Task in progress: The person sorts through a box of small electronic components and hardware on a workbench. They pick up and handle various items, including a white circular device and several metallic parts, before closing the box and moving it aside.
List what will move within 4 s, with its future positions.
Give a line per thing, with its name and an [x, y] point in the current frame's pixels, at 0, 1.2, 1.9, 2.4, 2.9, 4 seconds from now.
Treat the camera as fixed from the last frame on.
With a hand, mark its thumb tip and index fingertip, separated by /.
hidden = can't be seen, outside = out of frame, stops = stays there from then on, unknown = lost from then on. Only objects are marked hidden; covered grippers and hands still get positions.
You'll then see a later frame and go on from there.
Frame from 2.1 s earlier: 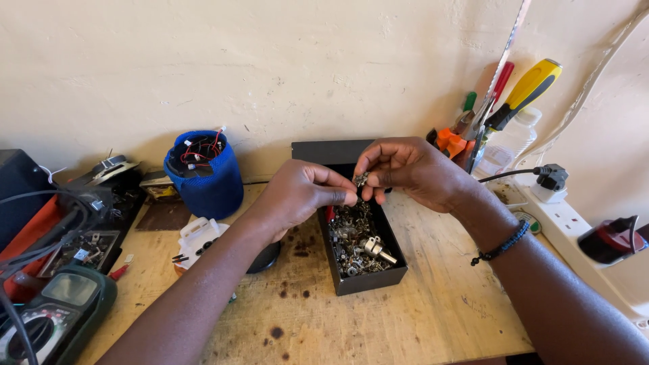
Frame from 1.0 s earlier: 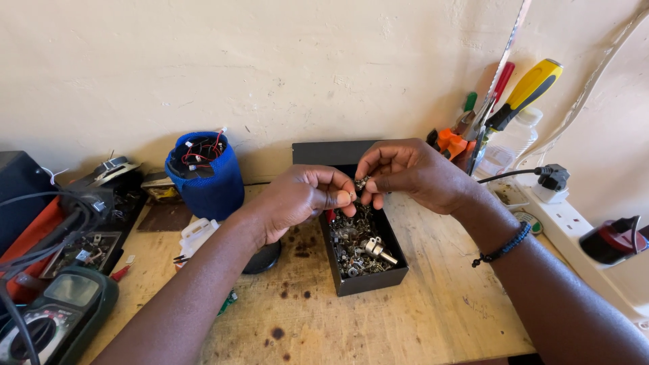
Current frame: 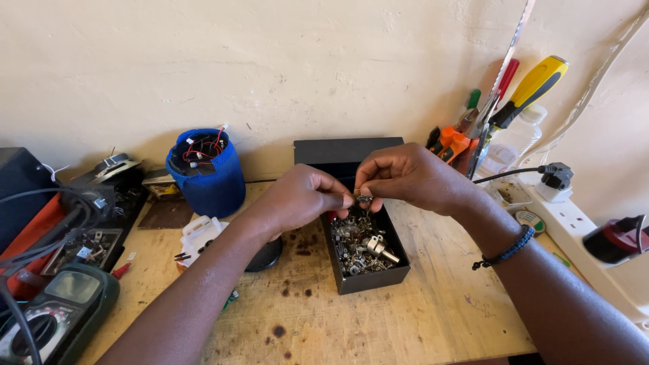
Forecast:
clump of metal screws and washers: hidden hidden hidden hidden [356, 219] [351, 197]
left hand: [348, 202]/[358, 202] [276, 206]/[279, 213] [327, 196]/[336, 195] [331, 207]/[342, 208] [329, 208]/[337, 211] [332, 208]/[337, 212]
right hand: [360, 192]/[354, 188] [359, 191]/[356, 187] [365, 190]/[356, 198] [360, 270]/[333, 235] [351, 235]/[330, 219] [356, 190]/[341, 191]

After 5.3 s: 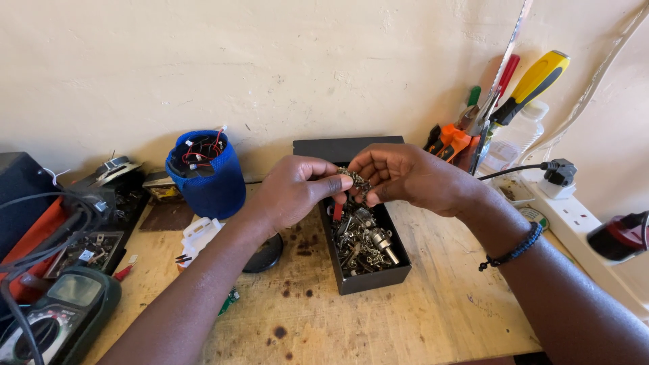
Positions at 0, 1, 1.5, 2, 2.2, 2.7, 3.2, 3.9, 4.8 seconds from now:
left hand: [348, 180]/[352, 191] [345, 181]/[348, 174] [341, 182]/[346, 174] [340, 180]/[347, 176] [339, 179]/[346, 175] [348, 183]/[348, 174] [347, 177]/[351, 174] [344, 170]/[348, 173] [352, 169]/[354, 176]
right hand: [364, 201]/[347, 177] [362, 192]/[352, 175] [366, 189]/[354, 176] [367, 189]/[355, 176] [367, 189]/[353, 176] [366, 188]/[353, 177] [365, 188]/[351, 175] [364, 182]/[351, 175] [365, 182]/[354, 173]

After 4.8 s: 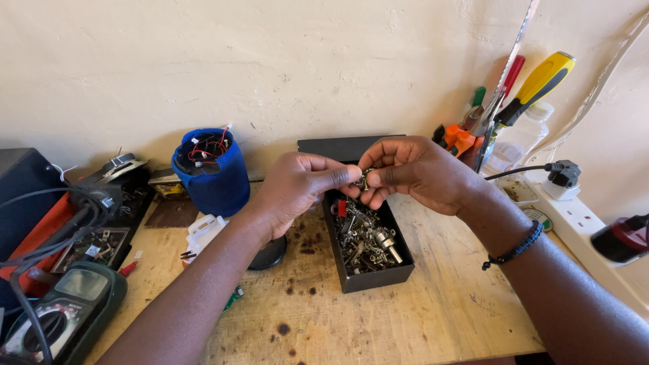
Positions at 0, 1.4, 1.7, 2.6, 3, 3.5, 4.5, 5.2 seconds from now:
left hand: [357, 168]/[359, 175] [365, 179]/[361, 178] [353, 201]/[347, 197] [354, 197]/[348, 194] [339, 186]/[343, 189] [284, 168]/[294, 173] [313, 196]/[320, 201] [348, 173]/[350, 166]
right hand: [369, 182]/[359, 172] [371, 174]/[359, 170] [374, 182]/[364, 177] [363, 194]/[358, 189] [350, 185]/[343, 181] [310, 205]/[317, 211] [348, 199]/[340, 199] [351, 176]/[349, 172]

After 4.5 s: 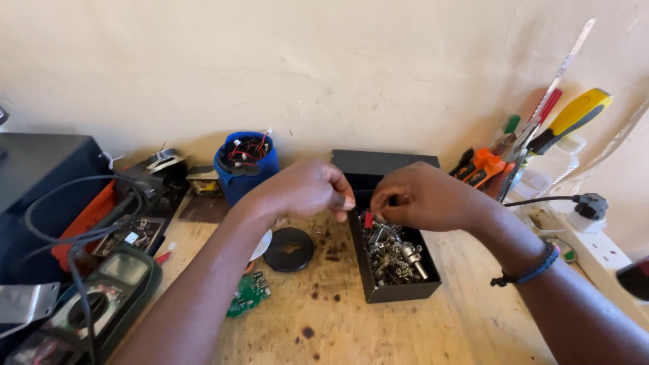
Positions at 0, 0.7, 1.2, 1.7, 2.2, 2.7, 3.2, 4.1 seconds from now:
left hand: [350, 205]/[355, 211] [384, 186]/[386, 180] [379, 180]/[383, 175] [371, 236]/[382, 237] [364, 249]/[381, 248] [350, 227]/[370, 231] [356, 219]/[371, 223] [356, 220]/[370, 223]
right hand: [381, 211]/[373, 211] [385, 189]/[383, 185] [385, 199]/[380, 196] [384, 224]/[380, 225] [380, 233]/[389, 234] [376, 233]/[385, 231] [369, 232]/[381, 238] [368, 232]/[381, 234]

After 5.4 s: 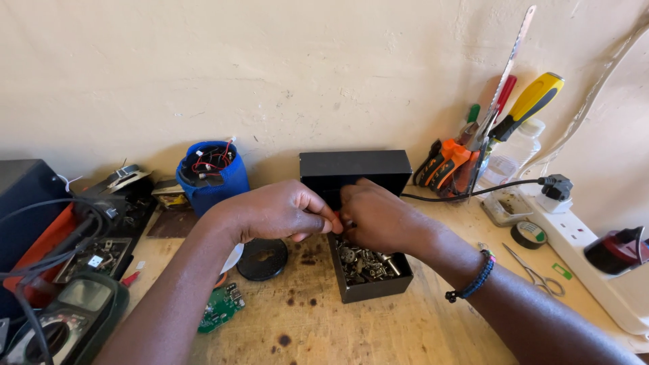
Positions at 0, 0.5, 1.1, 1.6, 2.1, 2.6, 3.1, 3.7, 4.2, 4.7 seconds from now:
left hand: [327, 225]/[342, 226] [328, 225]/[344, 227] [349, 191]/[350, 169] [359, 188]/[359, 169] [347, 172]/[347, 159] [347, 175]/[344, 159] [334, 203]/[339, 195] [287, 226]/[295, 231] [303, 247]/[294, 236] [354, 187]/[356, 209]
right hand: [342, 230]/[353, 231] [344, 237]/[354, 230] [358, 175]/[354, 179] [358, 179]/[354, 181] [354, 178]/[347, 174] [352, 179]/[344, 175] [350, 186]/[342, 181] [347, 189]/[338, 186] [347, 188]/[339, 184] [357, 172]/[350, 166]

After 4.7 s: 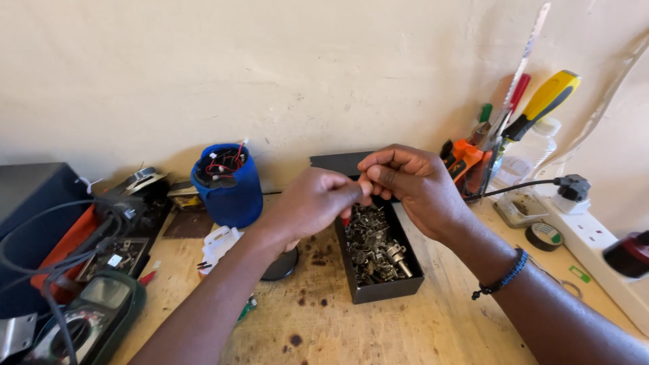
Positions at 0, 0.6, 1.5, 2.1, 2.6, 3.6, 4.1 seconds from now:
black box lid: [350, 164] [350, 164] [365, 165] [378, 167] [365, 188] [340, 196] [353, 206]
black box of small metal parts: [377, 252] [377, 252] [377, 252] [377, 252] [377, 252] [377, 252] [372, 266]
left hand: [364, 187]/[366, 208] [341, 156]/[342, 173] [333, 200]/[327, 156] [336, 197]/[332, 156] [348, 207]/[342, 164] [323, 200]/[336, 161] [339, 242]/[334, 174]
right hand: [367, 172]/[360, 165] [397, 187]/[387, 193] [421, 171]/[424, 129] [392, 165]/[416, 128] [343, 202]/[391, 155] [351, 216]/[362, 185] [383, 254]/[367, 185]

